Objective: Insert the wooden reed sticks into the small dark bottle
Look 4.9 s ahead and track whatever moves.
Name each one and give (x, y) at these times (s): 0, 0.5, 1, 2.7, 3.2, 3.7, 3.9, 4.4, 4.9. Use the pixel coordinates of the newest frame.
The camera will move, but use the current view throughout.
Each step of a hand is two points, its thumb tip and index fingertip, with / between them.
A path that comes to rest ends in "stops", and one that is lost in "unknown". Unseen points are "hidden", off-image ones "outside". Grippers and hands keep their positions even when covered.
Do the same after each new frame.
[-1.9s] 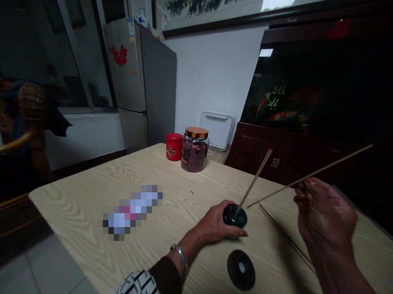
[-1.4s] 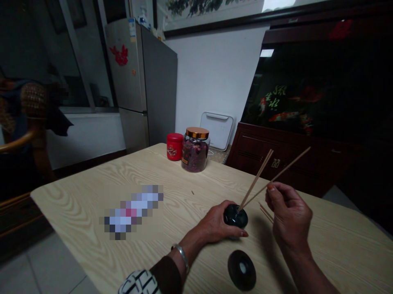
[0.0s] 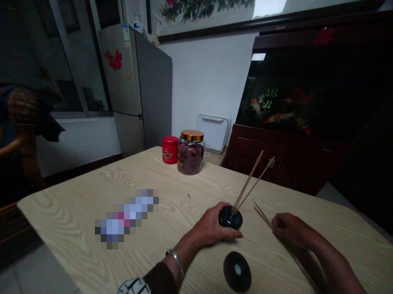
wooden reed stick: (279, 233) (294, 182) (277, 178) (260, 187) (260, 187) hidden hidden hidden hidden
wooden reed stick: hidden hidden hidden (274, 227) (291, 180) (259, 184) hidden hidden hidden
wooden reed stick: hidden hidden hidden hidden (277, 239) (277, 239) (277, 239) (277, 237) (276, 220)
right hand: (277, 231)/(277, 231) (295, 182)/(297, 180) (267, 184)/(270, 184) (272, 224)/(273, 225) (290, 179)/(294, 176) (253, 190)/(254, 188) (247, 199)/(247, 197) (284, 237)/(283, 237) (271, 213)/(277, 218)

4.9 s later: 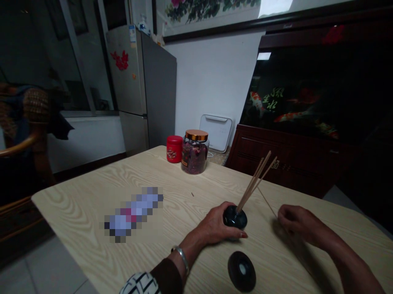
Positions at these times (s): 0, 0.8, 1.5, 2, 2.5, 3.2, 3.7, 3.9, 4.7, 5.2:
small dark bottle: (235, 219) (235, 218) (234, 218) (236, 214) (242, 196) (263, 214) (263, 214) (263, 214) (242, 212) (239, 223)
bundle of wooden reed sticks: hidden hidden (253, 181) (255, 176) (260, 163) (286, 166) (286, 166) (286, 166) (260, 178) (337, 177)
wooden reed stick: (281, 221) (281, 177) hidden hidden hidden hidden hidden hidden hidden hidden
left hand: (247, 240)/(239, 212) (248, 240)/(239, 211) (247, 239)/(239, 211) (243, 243)/(228, 193) (239, 224)/(230, 198) (252, 190)/(241, 108) (239, 216)/(233, 157) (239, 205)/(238, 171) (245, 231)/(236, 196) (251, 249)/(244, 215)
right hand: (276, 214)/(282, 219) (271, 184)/(274, 181) (243, 205)/(246, 204) (236, 218)/(235, 203) (249, 199)/(253, 192) unknown

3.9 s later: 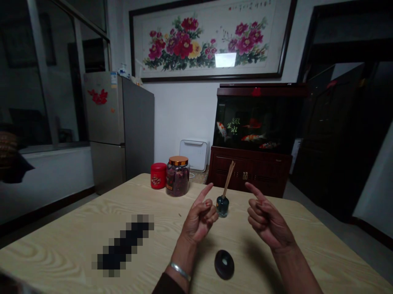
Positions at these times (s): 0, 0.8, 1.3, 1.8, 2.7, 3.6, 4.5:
small dark bottle: (222, 206) (219, 217) (218, 225) stops
round black lid: (224, 265) (224, 265) (224, 265) (224, 265) (224, 208) (223, 216) (222, 216)
bundle of wooden reed sticks: (228, 179) (228, 189) (261, 180) (256, 237) (253, 234) stops
left hand: (211, 206)/(210, 186) (223, 232)/(215, 207) (228, 243)/(221, 220) stops
right hand: (256, 202)/(247, 186) (217, 216)/(221, 206) (253, 186)/(252, 193) (255, 243)/(255, 239) (220, 206)/(226, 202) (216, 223)/(224, 197) (233, 209)/(234, 202)

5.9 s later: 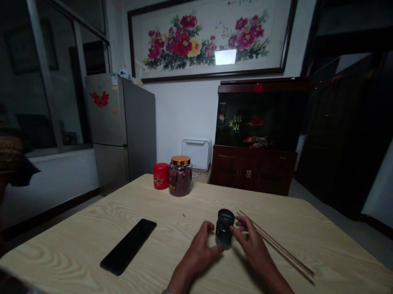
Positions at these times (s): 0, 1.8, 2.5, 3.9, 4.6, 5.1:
small dark bottle: (223, 234) hidden (223, 228) stops
round black lid: (226, 217) (224, 216) (225, 217) (244, 210) (236, 255) (236, 255)
right hand: (233, 228)/(235, 224) (219, 220)/(225, 215) (225, 225)/(216, 210) (242, 213)/(244, 203) (264, 232)/(263, 231) (264, 234)/(266, 240)

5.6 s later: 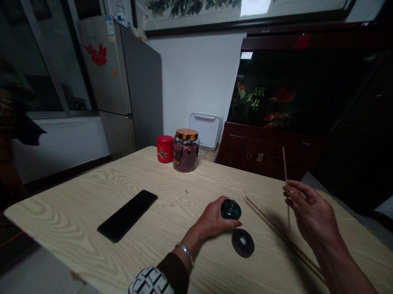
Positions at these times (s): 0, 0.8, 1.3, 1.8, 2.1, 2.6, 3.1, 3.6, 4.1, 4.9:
wooden reed stick: (287, 188) (249, 182) (254, 183) (254, 183) (254, 183) (254, 183) (254, 183) hidden hidden hidden
wooden reed stick: hidden hidden hidden (270, 220) (284, 190) (275, 175) (256, 179) hidden hidden hidden
wooden reed stick: hidden hidden hidden hidden hidden hidden hidden (268, 226) (271, 217) (278, 174)
right hand: (287, 189)/(288, 185) (245, 190)/(243, 187) (271, 221)/(272, 220) (269, 219)/(271, 223) (287, 185)/(285, 185) (269, 179)/(269, 179) (260, 203)/(260, 207) (269, 222)/(269, 224) (270, 213)/(272, 217) (271, 179)/(273, 179)

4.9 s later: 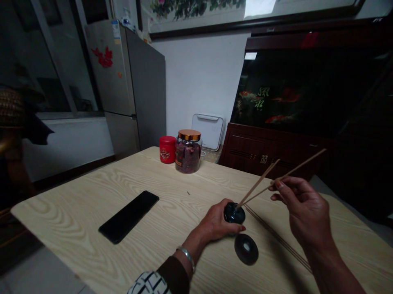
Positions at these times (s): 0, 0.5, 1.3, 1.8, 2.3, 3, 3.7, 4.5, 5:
wooden reed stick: (283, 177) (261, 183) (261, 183) (261, 183) (261, 183) (261, 183) hidden hidden hidden
wooden reed stick: hidden hidden hidden hidden (277, 218) (291, 176) (261, 183) (264, 185) (264, 185)
wooden reed stick: hidden hidden hidden hidden hidden hidden hidden (271, 234) (291, 201)
right hand: (276, 182)/(278, 182) (257, 194)/(257, 198) (276, 230)/(275, 233) unknown

